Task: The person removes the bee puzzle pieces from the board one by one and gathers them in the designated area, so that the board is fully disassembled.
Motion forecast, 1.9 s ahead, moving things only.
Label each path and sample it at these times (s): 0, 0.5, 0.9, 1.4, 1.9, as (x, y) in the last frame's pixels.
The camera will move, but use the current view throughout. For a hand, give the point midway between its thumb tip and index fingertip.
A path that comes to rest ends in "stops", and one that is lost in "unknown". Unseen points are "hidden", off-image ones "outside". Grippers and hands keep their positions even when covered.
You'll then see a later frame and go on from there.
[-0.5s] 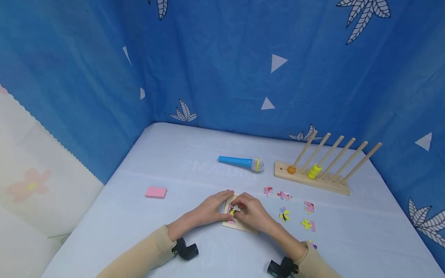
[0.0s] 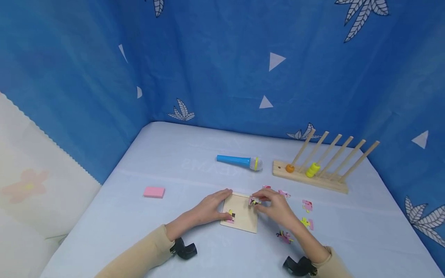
pink bee puzzle piece with black and white markings: (254, 202) (267, 207) stops
right hand: (253, 204) (266, 210) (244, 213) (230, 220) (229, 218)

